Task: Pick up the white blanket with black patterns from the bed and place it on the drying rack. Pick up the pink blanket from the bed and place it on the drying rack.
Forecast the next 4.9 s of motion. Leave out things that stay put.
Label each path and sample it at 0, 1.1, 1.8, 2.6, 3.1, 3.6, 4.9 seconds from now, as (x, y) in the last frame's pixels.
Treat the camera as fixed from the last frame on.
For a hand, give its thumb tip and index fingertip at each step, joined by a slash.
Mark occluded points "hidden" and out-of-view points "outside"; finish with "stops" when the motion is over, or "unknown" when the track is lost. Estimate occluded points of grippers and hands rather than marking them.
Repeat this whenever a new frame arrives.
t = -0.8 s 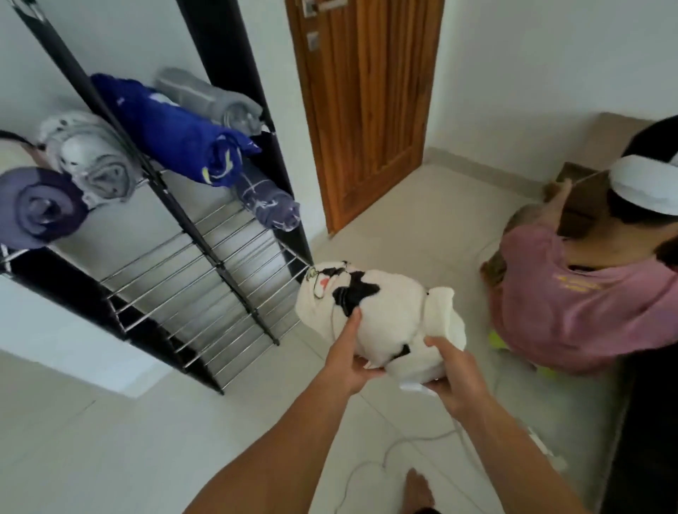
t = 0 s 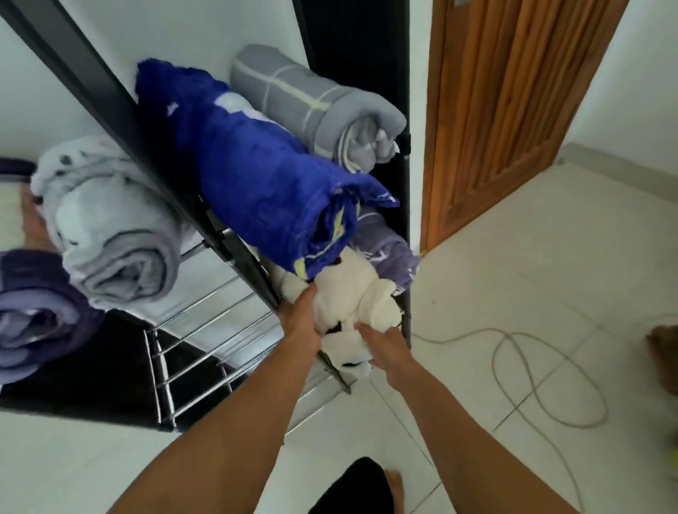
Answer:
rolled white blanket with black patterns: (341, 297) (353, 345) stops
left hand: (321, 285)/(308, 288) (454, 469)/(467, 466) unknown
right hand: (355, 325)/(364, 323) outside/(576, 512) unknown

